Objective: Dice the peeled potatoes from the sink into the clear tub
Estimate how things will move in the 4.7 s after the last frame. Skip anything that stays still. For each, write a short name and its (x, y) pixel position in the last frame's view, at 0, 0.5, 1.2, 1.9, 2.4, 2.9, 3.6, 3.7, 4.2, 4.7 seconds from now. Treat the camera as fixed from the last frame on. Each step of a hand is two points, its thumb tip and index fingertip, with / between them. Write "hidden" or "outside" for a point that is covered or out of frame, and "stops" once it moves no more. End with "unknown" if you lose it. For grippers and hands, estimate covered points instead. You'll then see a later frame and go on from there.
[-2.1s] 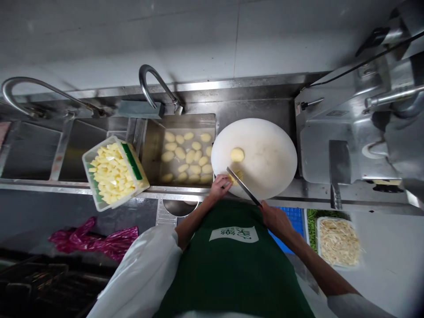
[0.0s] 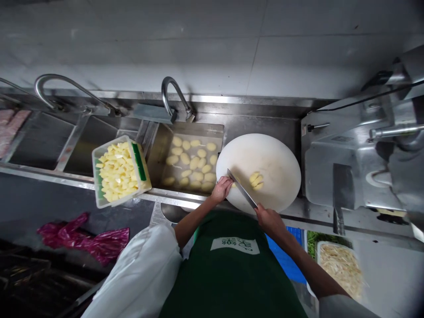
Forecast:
steel cleaver with dark handle: (243, 190) (275, 190) (267, 200) (242, 182) (235, 180) (285, 191) (269, 187) (264, 185) (207, 172) (116, 175)
sliced peeled potato half: (256, 181) (256, 181) (256, 181) (256, 181) (256, 181) (256, 181) (261, 183) (257, 182) (204, 169) hidden
peeled potato half: (233, 184) (240, 181) (235, 181) (237, 186) (234, 187) (239, 188) (257, 178) (254, 176) (203, 173) hidden
left hand: (232, 183)/(235, 183) (245, 176)/(246, 171) (232, 186)/(239, 179) (234, 191)/(234, 187) (235, 192)/(235, 189) (243, 198)/(248, 180) (264, 195)/(270, 182) (263, 191)/(267, 178) (210, 170)/(206, 161) (116, 172)/(109, 170)
right hand: (256, 210)/(257, 212) (281, 216)/(281, 219) (274, 226)/(273, 229) (252, 204)/(252, 206) (245, 200)/(244, 201) (283, 208)/(290, 217) (263, 204)/(267, 210) (258, 201)/(262, 206) (206, 188)/(211, 191) (130, 185)/(133, 186)

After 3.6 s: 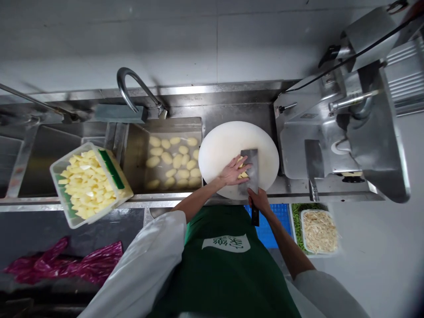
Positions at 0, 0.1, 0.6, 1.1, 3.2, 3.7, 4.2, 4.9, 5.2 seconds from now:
steel cleaver with dark handle: (250, 172) (246, 171) (188, 168) (82, 189) (222, 171) (227, 176) (228, 174) (246, 184) (244, 180)
sliced peeled potato half: (242, 170) (239, 169) (184, 165) hidden hidden hidden hidden hidden hidden
peeled potato half: (238, 165) (236, 164) (183, 170) hidden hidden hidden hidden hidden hidden
peeled potato: hidden hidden hidden hidden hidden hidden (168, 159) (227, 168) (226, 168)
left hand: (247, 180)/(250, 167) (246, 177)/(247, 164) (190, 166)/(184, 157) (84, 187)/(75, 185) (97, 172)/(90, 165) unknown
right hand: (248, 189)/(252, 194) (242, 187)/(247, 191) (189, 185)/(195, 186) (102, 197)/(106, 198) (223, 189)/(227, 195) (225, 192)/(230, 198) (227, 192)/(231, 198) (251, 195)/(252, 198) (255, 197)/(255, 200)

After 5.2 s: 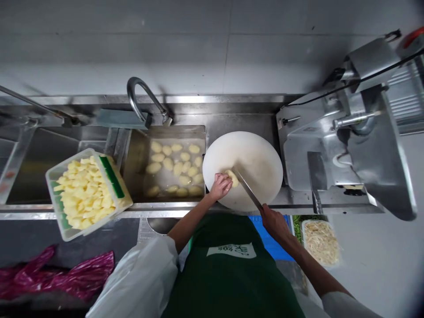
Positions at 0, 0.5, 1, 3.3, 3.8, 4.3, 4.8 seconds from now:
steel cleaver with dark handle: (250, 191) (246, 189) (229, 173) (250, 191) (245, 183) (244, 178) (267, 195)
peeled potato: (232, 178) (233, 180) (233, 181) (247, 179) (247, 174) (253, 172) (244, 174)
left hand: (231, 183)/(232, 181) (231, 182)/(233, 180) (231, 182)/(233, 181) (254, 189)/(248, 183) (246, 170)/(247, 172) (247, 140)/(249, 140) (229, 173)/(242, 173)
right hand: (261, 210)/(261, 213) (262, 209)/(264, 212) (242, 189)/(243, 190) (260, 202)/(255, 197) (261, 202)/(255, 195) (260, 200)/(257, 197) (278, 218)/(277, 221)

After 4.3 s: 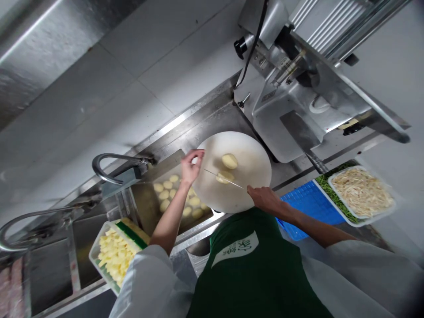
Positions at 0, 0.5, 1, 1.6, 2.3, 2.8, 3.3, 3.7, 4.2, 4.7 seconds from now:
steel cleaver with dark handle: (229, 181) (259, 185) (241, 191) (217, 180) (213, 181) (210, 182) (218, 201) (232, 184) (229, 190) (225, 192)
peeled potato: (225, 178) (224, 179) (226, 191) (223, 192) (224, 191) (218, 197) (223, 190) (235, 176) stops
peeled potato half: (229, 161) (229, 161) (229, 161) (229, 161) (229, 161) (229, 161) (232, 163) (199, 172) (219, 190) (218, 192)
left hand: (202, 154)/(205, 152) (214, 184)/(225, 177) (227, 197)/(223, 187) (222, 199)/(221, 196) (220, 199)/(222, 197) (206, 200)/(208, 197) (234, 167)/(235, 162) (200, 178)/(200, 170) (215, 189)/(217, 188) (214, 193)/(217, 190)
right hand: (253, 194)/(250, 193) (278, 203)/(280, 205) (261, 209)/(260, 209) (234, 196)/(237, 195) (229, 198)/(232, 196) (227, 198)/(231, 197) (230, 207)/(232, 205) (247, 198)/(250, 198) (249, 204)/(252, 203) (245, 205)/(249, 204)

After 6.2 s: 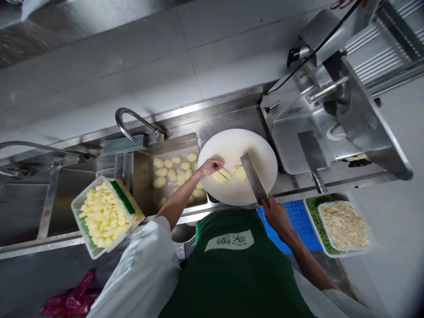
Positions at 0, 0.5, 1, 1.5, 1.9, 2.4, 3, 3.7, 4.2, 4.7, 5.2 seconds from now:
steel cleaver with dark handle: (254, 179) (257, 182) (258, 185) (242, 186) (237, 175) (223, 168) (219, 171) (275, 177) (247, 181) (229, 186) (127, 209)
peeled potato: (240, 172) (240, 172) (240, 172) (240, 172) (240, 172) (240, 172) (240, 172) (244, 169) (242, 168) (226, 170) (108, 203)
peeled potato half: (221, 175) (220, 176) (221, 179) (219, 180) (227, 181) (223, 182) (223, 184) (241, 177) (239, 181) (227, 181) (116, 208)
left hand: (221, 168)/(223, 166) (223, 174)/(225, 170) (226, 177)/(228, 176) (218, 187)/(221, 178) (224, 188)/(222, 184) (222, 188)/(222, 185) (224, 189)/(225, 186) (241, 191)/(249, 174) (246, 185)/(249, 171) (233, 183)/(232, 171) (118, 204)/(109, 197)
right hand: (263, 201)/(264, 204) (266, 204)/(265, 206) (266, 208)/(266, 210) (254, 207)/(255, 209) (248, 197)/(249, 198) (234, 188)/(235, 188) (230, 187)/(231, 188) (274, 192)/(282, 198) (247, 196)/(251, 201) (227, 202)/(231, 208) (134, 221)/(140, 219)

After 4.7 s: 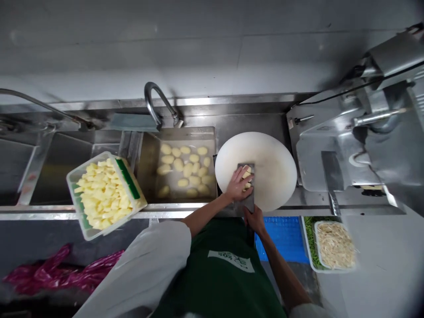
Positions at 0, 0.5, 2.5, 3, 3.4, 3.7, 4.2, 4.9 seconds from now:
steel cleaver with dark handle: (248, 191) (140, 194) (252, 170) (251, 169) (256, 176) (261, 183) (263, 186) (248, 175)
peeled potato: (247, 173) (123, 183) hidden hidden hidden hidden hidden hidden
peeled potato half: (246, 185) (127, 192) hidden hidden hidden hidden hidden hidden
peeled potato: hidden hidden hidden (187, 177) (236, 171) (247, 181) (247, 177) (249, 182)
left hand: (254, 189)/(255, 176) (132, 187)/(123, 178) unknown
right hand: (244, 206)/(247, 213) (146, 209)/(152, 207) (251, 185)/(254, 187) (249, 185)/(253, 188) unknown

